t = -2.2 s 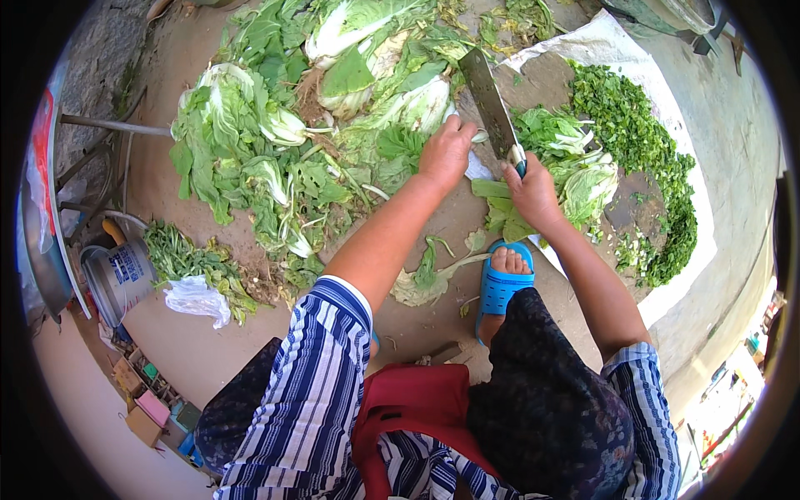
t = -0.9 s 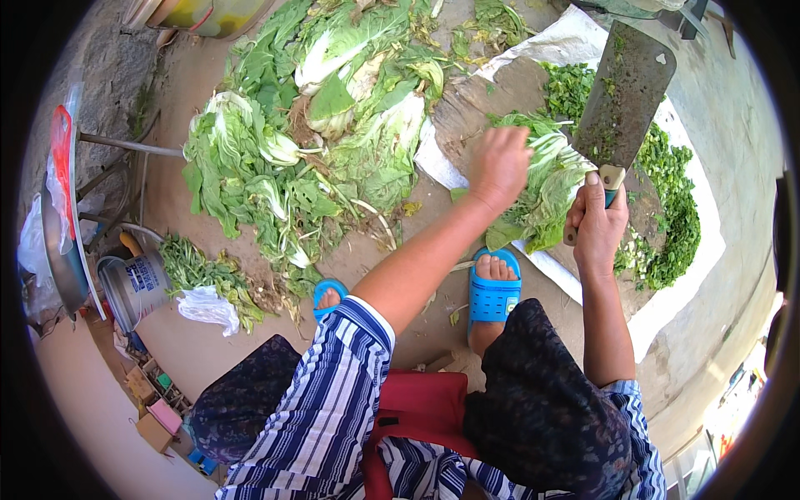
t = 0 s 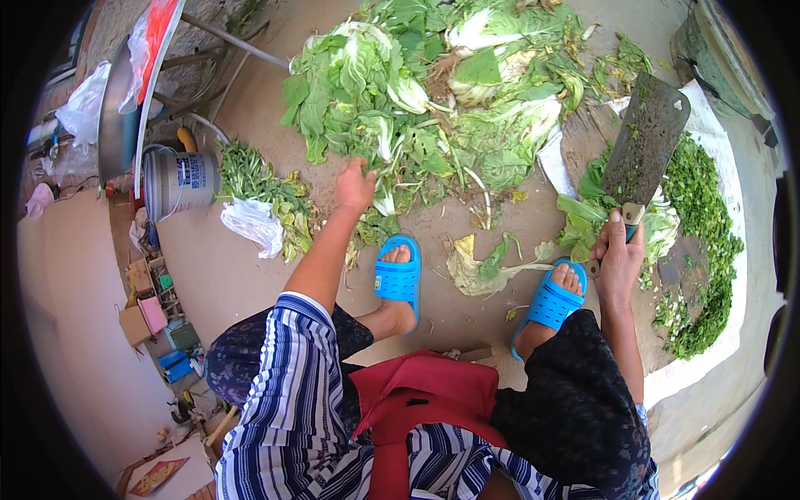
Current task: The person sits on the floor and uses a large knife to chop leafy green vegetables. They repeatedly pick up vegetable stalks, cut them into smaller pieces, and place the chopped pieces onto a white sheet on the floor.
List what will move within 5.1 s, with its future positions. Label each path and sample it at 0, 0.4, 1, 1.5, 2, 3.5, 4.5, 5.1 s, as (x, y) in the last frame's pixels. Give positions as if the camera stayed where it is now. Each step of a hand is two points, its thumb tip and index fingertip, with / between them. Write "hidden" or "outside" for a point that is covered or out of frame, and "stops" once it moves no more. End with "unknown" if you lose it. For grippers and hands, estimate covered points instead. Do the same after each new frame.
large cleaver with teal handle: (644, 150) (598, 151) (569, 152) (573, 155) (613, 148) (568, 129) (582, 156) (715, 197)
leafy green stalk with white stem: (382, 140) (377, 134) (314, 131) (376, 140) (470, 130) (513, 150) (524, 155) (621, 194)
left hand: (369, 168)/(364, 161) (378, 167)/(393, 153) (305, 113)/(305, 119) (396, 150)/(366, 110) (504, 156)/(506, 140) (549, 156)/(559, 150) (540, 161)/(537, 154) (654, 245)/(660, 207)
right hand: (616, 212)/(613, 215) (577, 219)/(577, 221) (556, 220)/(556, 221) (559, 225)/(562, 225) (596, 215)/(596, 215) (573, 184)/(586, 187) (581, 215)/(593, 220) (682, 248)/(678, 249)

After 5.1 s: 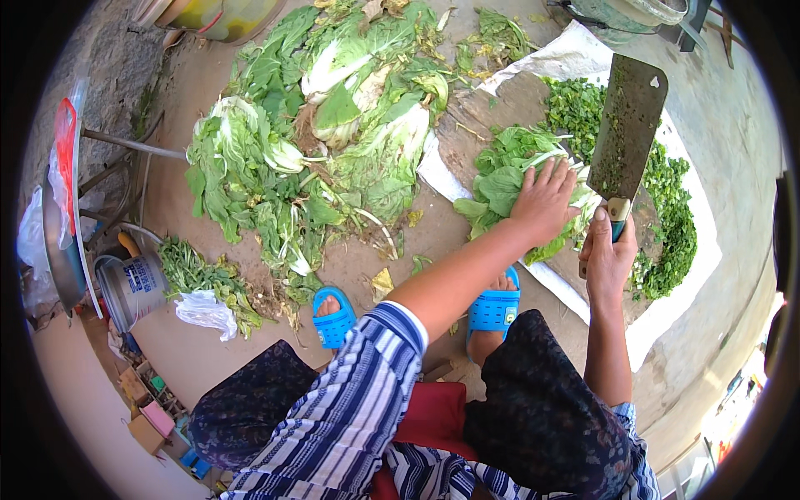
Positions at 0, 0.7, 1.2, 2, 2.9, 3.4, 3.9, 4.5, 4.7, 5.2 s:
large cleaver with teal handle: (625, 137) (581, 137) (475, 152) (440, 167) (517, 113) (465, 138) (464, 140) (497, 136) (471, 157) (458, 145)
slender leafy green stalk: hidden hidden (278, 246) (238, 243) (425, 166) (400, 178) (400, 180) (397, 172) (400, 180) (379, 178)
left hand: (577, 210)/(570, 168) (325, 93)/(304, 84) (296, 258)/(286, 246) (228, 225)/(224, 234) (474, 157)/(471, 134) (445, 161)/(450, 157) (446, 162)/(445, 159) (426, 163)/(416, 154) (435, 170)/(424, 156) (411, 163)/(405, 158)
right hand: (602, 209)/(599, 210) (563, 215)/(561, 218) (482, 233)/(483, 232) (454, 238)/(459, 238) (517, 188)/(521, 188) (482, 198)/(494, 194) (474, 193)/(490, 195) (495, 200)/(500, 204) (476, 221)/(486, 219) (466, 203)/(480, 202)

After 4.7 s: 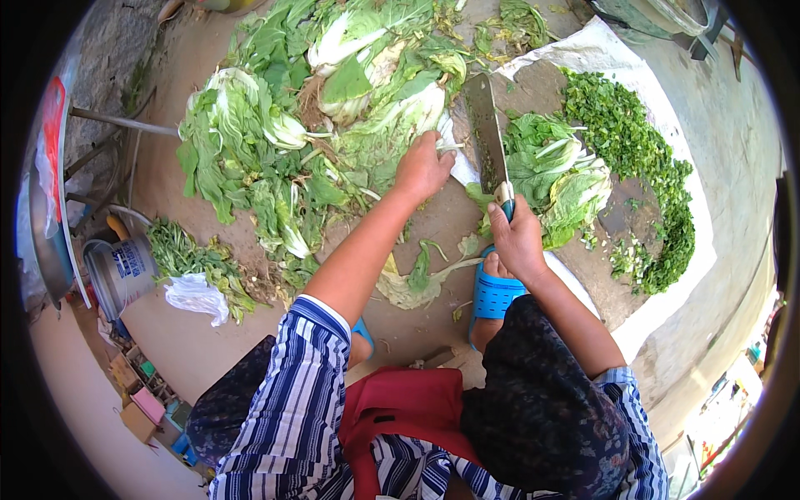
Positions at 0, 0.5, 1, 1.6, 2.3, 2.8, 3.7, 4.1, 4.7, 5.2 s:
large cleaver with teal handle: (489, 141) (474, 128) (549, 144) (644, 158) (577, 136) (521, 133) (514, 140) (518, 121) (482, 123) (480, 117)
slender leafy green stalk: (412, 160) (392, 156) (429, 146) (530, 151) (511, 161) hidden hidden hidden hidden hidden
leafy stalk with yellowed leaf: hidden hidden hidden hidden (298, 190) (206, 210) (307, 177) (396, 159) (416, 155) (418, 149)
small bok choy head: hidden hidden hidden hidden hidden (245, 216) (233, 189) stops
left hand: (447, 151)/(436, 137) (424, 143)/(418, 138) (469, 137)/(462, 134) (583, 166)/(565, 129) (305, 188)/(297, 181) (185, 213)/(179, 212) (262, 141)/(285, 134) (406, 158)/(406, 135) (467, 149)/(468, 131) (459, 138)/(465, 129)
right hand: (491, 207)/(500, 205) (479, 187)/(492, 188) (532, 204)/(532, 214) (607, 212)/(601, 216) (550, 210)/(545, 208) (507, 213)/(505, 210) (502, 221)/(500, 218) (505, 210)/(507, 207) (496, 185)/(508, 183) (489, 172)/(504, 175)

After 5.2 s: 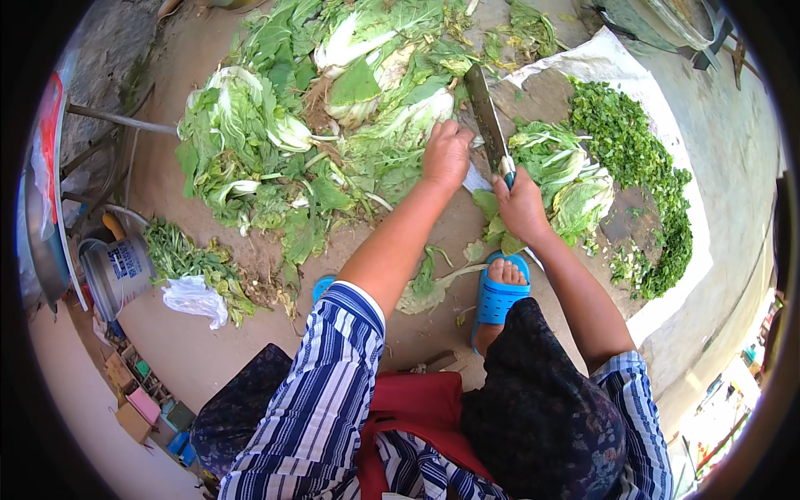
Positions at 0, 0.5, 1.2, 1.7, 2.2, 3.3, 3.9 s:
large cleaver with teal handle: (488, 125) (489, 125) (660, 130) (623, 139) (583, 135) (468, 158) (473, 162)
leafy stalk with yellowed leaf: (422, 155) (424, 161) (519, 160) (517, 161) (517, 161) hidden hidden
left hand: (465, 145)/(471, 137) (449, 168)/(444, 154) (575, 183)/(564, 154) (472, 122)/(467, 117) (349, 174)/(334, 161) (229, 246)/(225, 244) (251, 212)/(245, 209)
right hand: (495, 181)/(509, 183) (493, 176)/(507, 181) (624, 196)/(618, 197) (596, 211)/(592, 211) (561, 213)/(556, 213) (478, 236)/(478, 233) (481, 240)/(482, 238)

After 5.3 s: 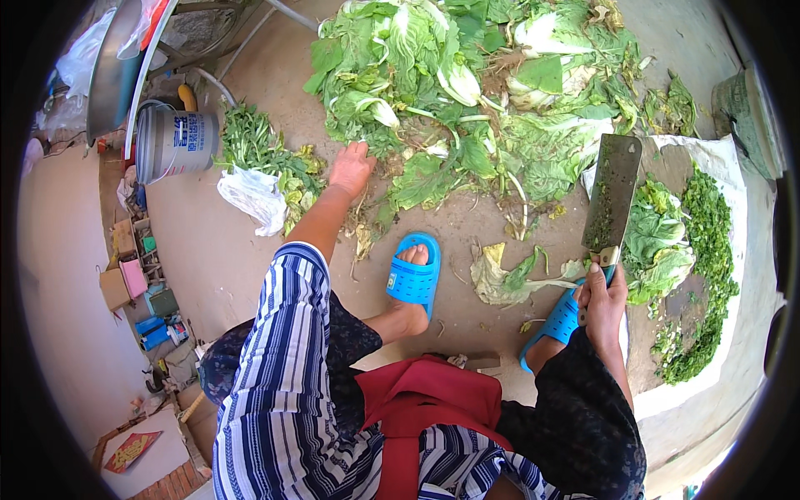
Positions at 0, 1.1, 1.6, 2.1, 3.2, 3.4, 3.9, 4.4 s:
large cleaver with teal handle: (612, 200) (604, 201) (616, 189) (621, 156) (639, 160) (636, 159) (641, 162) (634, 148)
thin leafy stalk with root: (362, 147) (284, 106) (428, 131) (562, 246) (601, 170) (599, 170) (597, 170) (588, 165)
left hand: (365, 167)/(369, 164) (262, 102)/(263, 99) (413, 98)/(411, 97) (578, 221)/(571, 217) (604, 178)/(606, 171) (603, 178)/(604, 171) (606, 179)/(605, 173) (590, 173)/(586, 169)
right hand: (596, 263)/(593, 263) (589, 262)/(585, 260) (592, 257)/(593, 257) (582, 225)/(595, 217) (621, 205)/(624, 210) (617, 202)/(620, 209) (619, 202)/(621, 214) (612, 187)/(619, 199)

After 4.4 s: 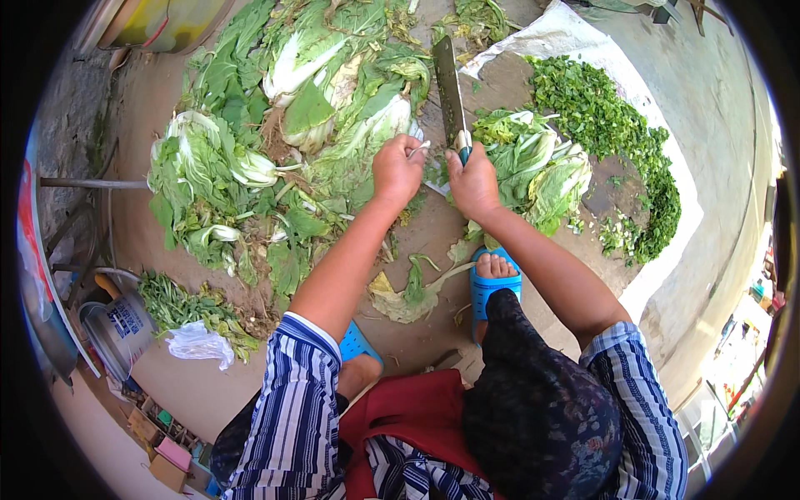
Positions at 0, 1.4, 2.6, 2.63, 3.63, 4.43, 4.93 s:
large cleaver with teal handle: (450, 97) (632, 130) (494, 130) (489, 131) (386, 128) (458, 99) (447, 108)
thin leafy stalk with root: (410, 152) (475, 151) (442, 173) (442, 173) hidden hidden hidden
small wilted leafy stalk: hidden hidden (256, 223) (252, 219) (360, 244) (415, 198) (424, 172)
left hand: (423, 152)/(417, 153) (539, 129)/(530, 124) (232, 238)/(229, 238) (227, 241)/(224, 241) (330, 229)/(333, 233) (416, 173)/(410, 158) (432, 147)/(424, 139)
right hand: (448, 153)/(466, 156) (604, 188)/(599, 188) (492, 211)/(489, 203) (489, 211)/(486, 204) (394, 239)/(406, 212) (453, 196)/(464, 187) (462, 164)/(474, 165)

